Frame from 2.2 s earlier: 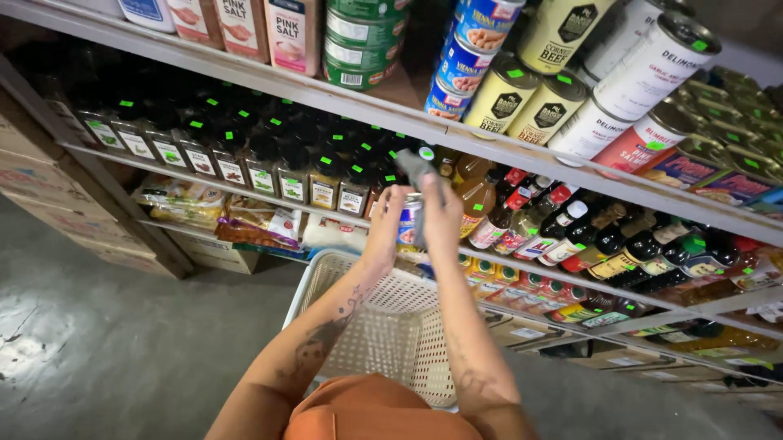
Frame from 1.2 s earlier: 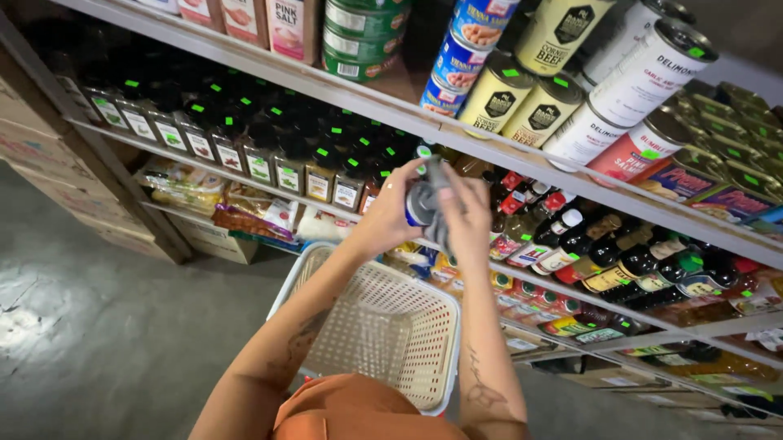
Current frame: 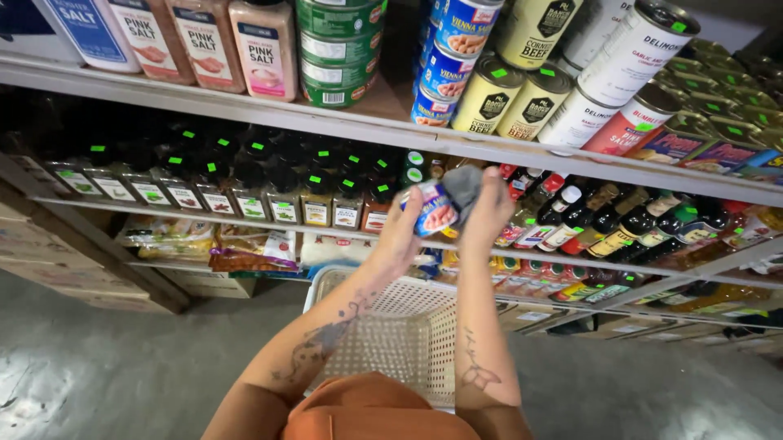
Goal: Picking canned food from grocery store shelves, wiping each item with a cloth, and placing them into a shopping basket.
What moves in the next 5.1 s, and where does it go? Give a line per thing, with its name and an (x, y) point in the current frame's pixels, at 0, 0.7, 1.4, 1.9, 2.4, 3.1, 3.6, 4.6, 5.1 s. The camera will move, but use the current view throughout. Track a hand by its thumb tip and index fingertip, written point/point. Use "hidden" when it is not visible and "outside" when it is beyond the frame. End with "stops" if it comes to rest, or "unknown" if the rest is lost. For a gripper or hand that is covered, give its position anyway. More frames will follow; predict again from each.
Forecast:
gray cloth: (462, 189) (460, 213) (529, 43) (524, 55) (492, 98) (465, 119) (447, 123) (441, 122) (395, 98)
blue Vienna sausage can: (432, 211) (415, 173) outside outside outside stops
left hand: (416, 194)/(425, 187) (436, 201)/(400, 123) outside outside (451, 1)/outside (425, 34)/(457, 49) (413, 34)/(462, 61) (419, 5)/(475, 34) (371, 71)/(365, 46)
right hand: (497, 175)/(478, 181) (463, 189)/(468, 168) outside outside (496, 52)/(521, 9) (461, 93)/(505, 45) (443, 116)/(470, 103) (434, 121)/(461, 106) (423, 74)/(427, 68)

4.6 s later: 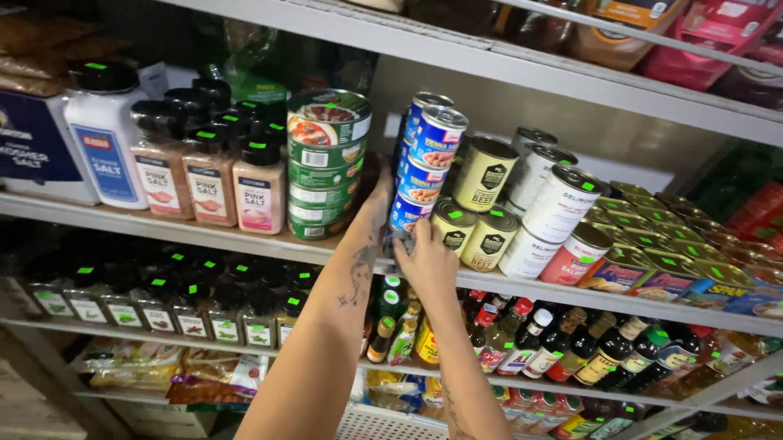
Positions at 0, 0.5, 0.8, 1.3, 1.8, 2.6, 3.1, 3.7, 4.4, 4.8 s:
gray cloth: (401, 243) (360, 226) (342, 212) (309, 198) (332, 194) (398, 405) outside outside outside outside
dark green oval sardine can with pictured lid: (329, 119) (329, 119) (329, 119) (320, 118) (332, 119) (370, 302) (387, 404) outside outside outside
dark green oval sardine can with pictured lid: (325, 154) (325, 154) (325, 154) (307, 147) (319, 152) (352, 349) outside outside outside outside
left hand: (385, 156)/(430, 175) (339, 207)/(336, 189) (319, 222)/(290, 193) (319, 240)/(297, 197) (313, 211)/(306, 179) (330, 268)/(360, 272) (372, 411)/(364, 398) outside outside outside
right hand: (396, 242)/(417, 231) (382, 208)/(385, 203) (351, 186)/(365, 167) (296, 156)/(346, 109) (322, 157)/(365, 122) (396, 385)/(442, 323) (421, 416)/(420, 409) outside outside outside

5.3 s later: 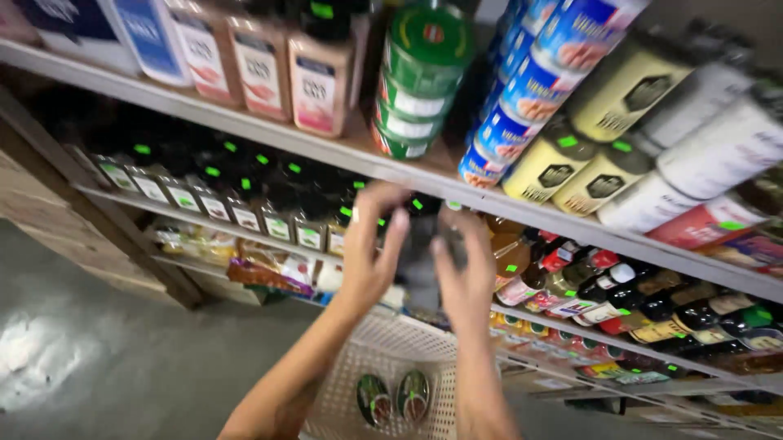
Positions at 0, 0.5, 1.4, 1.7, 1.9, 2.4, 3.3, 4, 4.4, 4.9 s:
gray cloth: (420, 263) (404, 145) (435, 295) (446, 426) (442, 408) outside (414, 373) (408, 152) (420, 152) (409, 243)
stack of green oval sardine cans: (420, 83) (435, 44) (458, 177) (420, 332) (413, 349) (395, 414) (398, 391) stops
green oval Del Monte sardine can: hidden hidden hidden hidden hidden hidden hidden (402, 60) (413, 61) (452, 115)
green oval Del Monte sardine can: hidden hidden hidden hidden hidden hidden hidden hidden (417, 96) (396, 118)
left hand: (404, 217)/(402, 194) (363, 71)/(386, 70) (351, 127)/(390, 110) (384, 293)/(401, 296) (391, 325)/(397, 319) (383, 391)/(381, 403) (405, 325)/(408, 317) (431, 52)/(380, 37) (430, 77)/(402, 73) (431, 119)/(385, 54)
right hand: (436, 243)/(449, 218) (394, 85)/(464, 29) (440, 250)/(541, 202) (460, 398)/(479, 330) (455, 354)/(447, 340) (417, 415)/(406, 417) (414, 344)/(413, 335) (405, 109)/(443, 58) (401, 115)/(443, 66) (412, 200)/(506, 138)

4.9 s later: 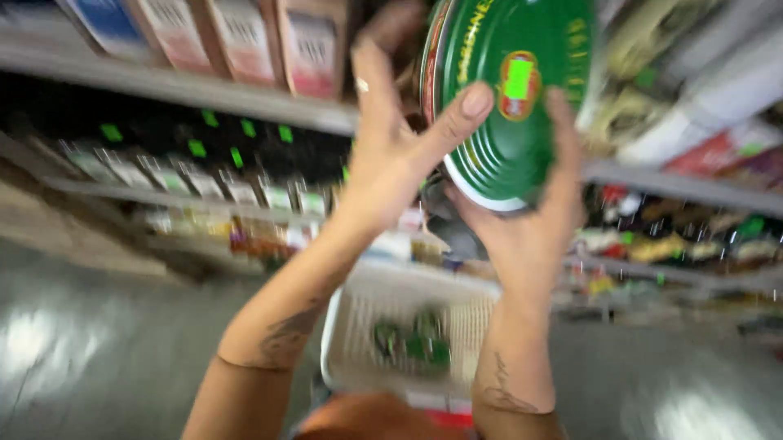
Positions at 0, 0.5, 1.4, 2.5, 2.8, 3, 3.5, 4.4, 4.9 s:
gray cloth: (450, 226) (456, 387) (432, 383) (394, 22) (403, 61) (406, 45) outside (390, 75) (384, 45)
green oval Del Monte sardine can: (511, 92) (432, 307) (432, 344) (420, 337) stops
green oval Del Monte sardine can: (432, 92) (427, 344) (433, 357) hidden hidden hidden hidden hidden hidden
left hand: (485, 97)/(416, 14) (426, 300)/(402, 273) (423, 353)/(410, 329) (364, 36)/outside (386, 75)/(385, 71) (398, 46)/(397, 40) (399, 9)/(400, 15) (371, 61)/(373, 59) (375, 59)/(376, 52)
right hand: (447, 178)/(559, 107) (471, 322)/(480, 306) (438, 364)/(436, 358) (427, 57)/(425, 32) (417, 73)/(398, 64) (409, 55)/(400, 48) outside (403, 79)/(404, 71) outside

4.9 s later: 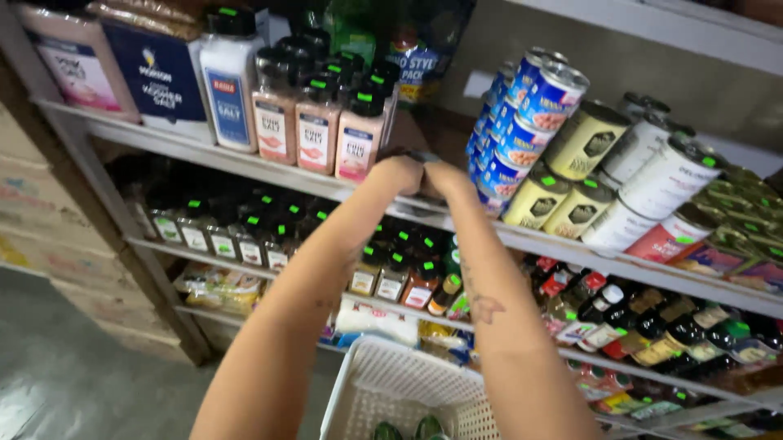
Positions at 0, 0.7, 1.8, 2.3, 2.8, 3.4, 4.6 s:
gray cloth: (422, 165) (424, 122) (488, 291) (450, 439) (434, 435) (515, 343) (495, 272)
green oval Del Monte sardine can: outside outside outside outside (438, 416) (445, 340) (439, 295)
left hand: (413, 175)/(414, 170) (421, 146)/(421, 145) (463, 282)/(467, 271) (447, 423)/(450, 417) (415, 425)/(412, 420) (401, 328)/(434, 325) (424, 279)/(429, 274)
right hand: (445, 121)/(436, 112) (446, 87)/(442, 85) (490, 292)/(501, 272) outside/(458, 424) outside/(447, 396) (534, 340)/(535, 322) (503, 270)/(493, 266)

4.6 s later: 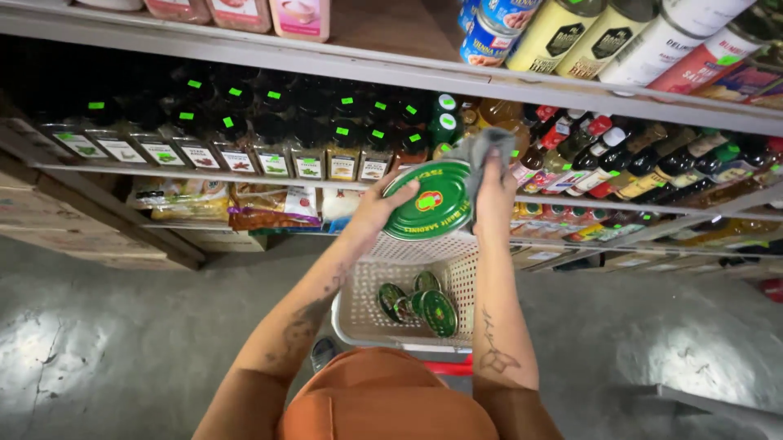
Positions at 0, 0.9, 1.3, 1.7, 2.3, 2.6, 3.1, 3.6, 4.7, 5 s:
gray cloth: (486, 156) (509, 167) (529, 153) (486, 148) (448, 164) (511, 143) (493, 166) (533, 172) (493, 144) (497, 152)
green oval Del Monte sardine can: (427, 200) (486, 204) (477, 216) (464, 210) (441, 207) (460, 193) (461, 199) (470, 195) (462, 182) (473, 188)
left hand: (408, 181)/(411, 170) (448, 179)/(448, 158) (436, 217)/(434, 184) (431, 211)/(424, 178) (419, 176)/(417, 165) (399, 166)/(417, 162) (417, 174)/(424, 159) (442, 212)/(437, 175) (418, 181)/(410, 163) (442, 198)/(419, 160)
right hand: (495, 154)/(483, 149) (513, 187)/(507, 176) (511, 176)/(516, 167) (482, 159)/(475, 156) (448, 171)/(480, 142) (496, 160)/(495, 143) (480, 175)/(478, 164) (553, 175)/(543, 159) (497, 160)/(491, 146) (516, 147)/(497, 139)

